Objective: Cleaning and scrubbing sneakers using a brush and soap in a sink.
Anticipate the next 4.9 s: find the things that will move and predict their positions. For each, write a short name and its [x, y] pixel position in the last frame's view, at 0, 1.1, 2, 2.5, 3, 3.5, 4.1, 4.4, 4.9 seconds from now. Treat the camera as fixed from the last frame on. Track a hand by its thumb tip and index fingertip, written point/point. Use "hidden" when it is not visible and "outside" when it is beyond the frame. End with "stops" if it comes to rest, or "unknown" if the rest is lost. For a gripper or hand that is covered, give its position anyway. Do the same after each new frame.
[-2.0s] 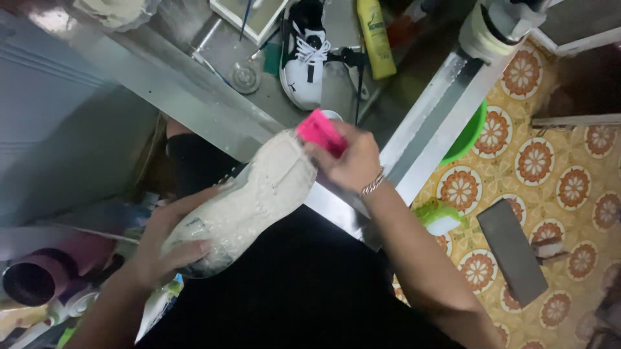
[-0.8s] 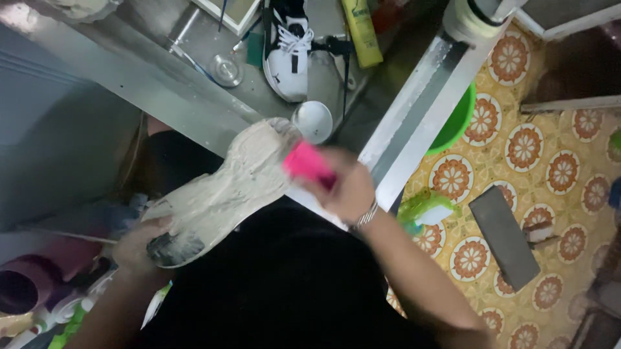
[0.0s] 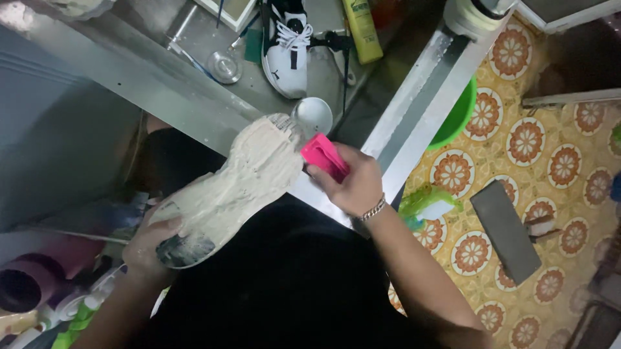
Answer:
black and white sneaker: [231, 192] [232, 198] [229, 201] [240, 195] [237, 191] [281, 115] [280, 108] [281, 107] [277, 99]
pink scrub brush: [325, 158] [293, 154] [251, 163] [293, 114] [271, 159] [317, 149] [321, 143] [325, 141] [311, 164]
left hand: [166, 223]/[202, 193] [184, 229]/[207, 186] [189, 226]/[211, 184] [196, 230]/[211, 188] [212, 225]/[220, 182] [265, 191]/[260, 107] [266, 191]/[278, 115] [269, 195]/[280, 117] [283, 189]/[273, 106]
right hand: [304, 179]/[312, 159] [287, 167]/[292, 138] [260, 168]/[258, 131] [278, 145]/[278, 120] [271, 174]/[269, 140] [301, 169]/[313, 144] [300, 171]/[310, 146] [301, 167]/[310, 150] [291, 194]/[298, 172]

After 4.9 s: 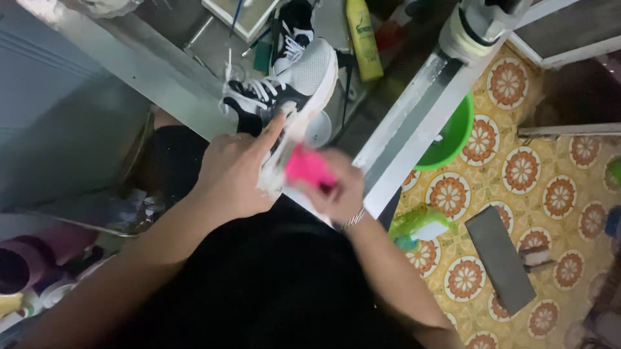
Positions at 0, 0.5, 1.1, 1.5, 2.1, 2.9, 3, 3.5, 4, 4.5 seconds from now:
black and white sneaker: [282, 105] [290, 114] [279, 175] [275, 173] [270, 180] [271, 181] [271, 182] [260, 178] [261, 180] [303, 126]
pink scrub brush: [310, 169] [300, 188] [329, 183] [345, 163] [340, 174] [360, 149] [362, 143] [345, 154] [342, 149] [318, 177]
left hand: [281, 190]/[278, 111] [270, 196]/[283, 115] [258, 244]/[296, 146] [255, 252]/[294, 150] [241, 262]/[284, 213] [228, 262]/[275, 216] [225, 263]/[273, 217] [213, 260]/[259, 214] [222, 262]/[268, 214] [282, 204]/[277, 122]
right hand: [288, 196]/[297, 175] [290, 201]/[299, 165] [316, 199]/[328, 170] [334, 178]/[343, 146] [334, 182]/[342, 157] [341, 180]/[341, 155] [348, 157]/[351, 145] [328, 176]/[332, 153] [327, 163]/[334, 145] [295, 200]/[302, 172]

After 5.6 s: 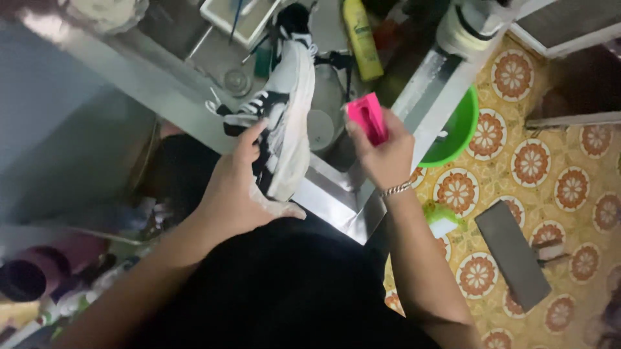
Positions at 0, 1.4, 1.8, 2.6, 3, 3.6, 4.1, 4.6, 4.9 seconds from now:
black and white sneaker: [283, 116] [256, 134] [267, 118] [272, 106] [275, 107] [268, 112] [267, 118] [266, 155] [256, 162]
pink scrub brush: [367, 118] [306, 131] [383, 145] [349, 168] [351, 177] [355, 176] [358, 174] [381, 163] [369, 167]
left hand: [302, 215]/[260, 117] [276, 214]/[249, 181] [308, 194]/[272, 152] [321, 179]/[305, 149] [315, 180]/[304, 147] [315, 184]/[309, 159] [294, 188]/[293, 182] [328, 183]/[317, 175] [320, 188]/[311, 181]
right hand: [351, 125]/[365, 112] [306, 139]/[317, 132] [367, 158]/[383, 121] [339, 178]/[353, 167] [341, 182]/[355, 173] [342, 184]/[353, 171] [343, 179]/[353, 173] [370, 164]/[379, 155] [355, 171]/[360, 163]

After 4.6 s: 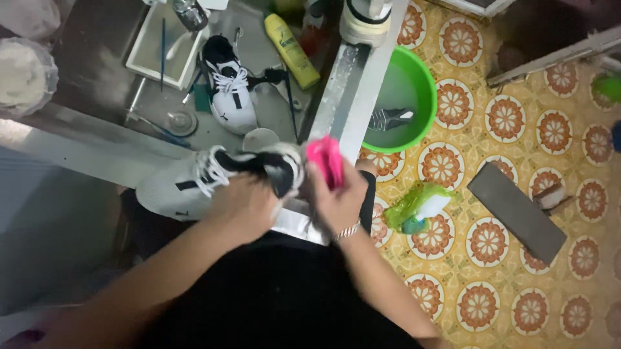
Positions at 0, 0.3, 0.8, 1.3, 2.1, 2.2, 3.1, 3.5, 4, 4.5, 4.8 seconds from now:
black and white sneaker: [215, 182] [209, 192] [195, 174] [199, 169] [199, 182] [199, 178] [254, 192] [254, 189] [255, 178] stops
pink scrub brush: [324, 161] [313, 168] [308, 178] [320, 156] [319, 147] [311, 156] [330, 146] [302, 179] [307, 161] [300, 170] [301, 163]
left hand: [282, 194]/[272, 188] [278, 201]/[269, 195] [263, 199]/[260, 190] [270, 201]/[265, 198] [269, 209]/[267, 188] [280, 182]/[263, 183] [287, 148]/[277, 152] [294, 139]/[289, 147] [291, 129]/[280, 137] stops
right hand: [313, 165]/[321, 155] [300, 175]/[305, 166] [295, 185]/[307, 170] [306, 163]/[313, 151] [306, 153]/[314, 140] [299, 163]/[307, 150] [315, 151]/[325, 144] [293, 193]/[302, 169] [298, 172]/[308, 154] [290, 184]/[296, 171] [289, 181]/[298, 165]

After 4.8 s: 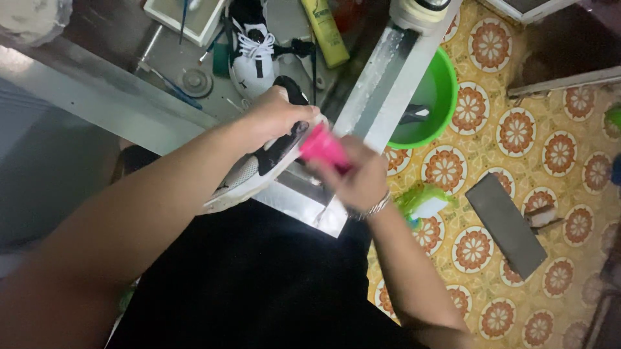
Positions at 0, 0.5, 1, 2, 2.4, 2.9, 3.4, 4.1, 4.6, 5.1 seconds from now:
black and white sneaker: [266, 157] [265, 161] [258, 156] [289, 127] [287, 131] [287, 126] [284, 132] [282, 150] [271, 127] [271, 76]
pink scrub brush: [324, 148] [309, 167] [313, 143] [267, 191] [286, 180] [275, 187] [309, 158] [326, 154] [309, 148] [290, 29]
left hand: [317, 109]/[303, 113] [316, 110]/[303, 119] [315, 104]/[291, 108] [305, 84]/[293, 83] [305, 83]/[292, 85] [308, 85]/[295, 85] [314, 90]/[298, 95] [333, 106]/[314, 105] [322, 83]/[305, 94] [249, 15]/[257, 23]
right hand: [309, 165]/[320, 150] [298, 184]/[306, 155] [300, 160]/[309, 145] [256, 210]/[264, 184] [272, 196]/[282, 182] [262, 205]/[270, 187] [297, 175]/[303, 152] [312, 169]/[321, 154] [297, 165]/[305, 148] [283, 53]/[272, 49]

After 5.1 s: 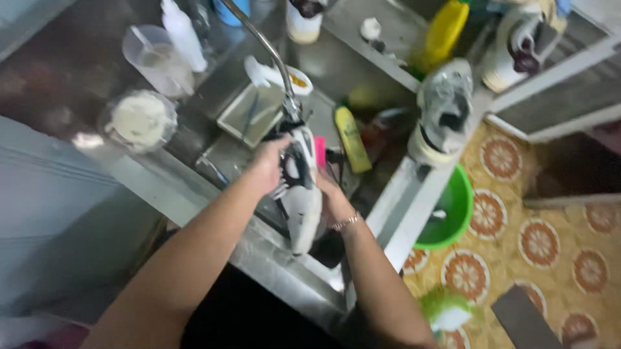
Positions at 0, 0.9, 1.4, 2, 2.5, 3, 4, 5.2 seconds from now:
black and white sneaker: [299, 184] [323, 171] [333, 164] [319, 165] [313, 156] [308, 159] [333, 145] [318, 153]
pink scrub brush: [319, 151] [310, 162] [305, 168] [305, 168] [305, 168] [305, 168] [305, 168] hidden
chrome flexible faucet sprayer: [292, 107] [292, 107] [292, 107] [302, 97] [305, 93] [303, 94] [303, 96] [300, 100]
left hand: [286, 137]/[292, 142] [272, 112]/[271, 101] [289, 122]/[290, 128] [288, 98]/[306, 93] [295, 94]/[300, 89] [295, 96]/[299, 88] [292, 98]/[304, 84] [289, 98]/[300, 85]
right hand: [313, 172]/[303, 164] [330, 162]/[334, 146] [340, 154]/[346, 140] [322, 163]/[325, 145] [319, 163]/[319, 140] [317, 176]/[315, 148] [333, 150]/[343, 135] [314, 172]/[334, 143]

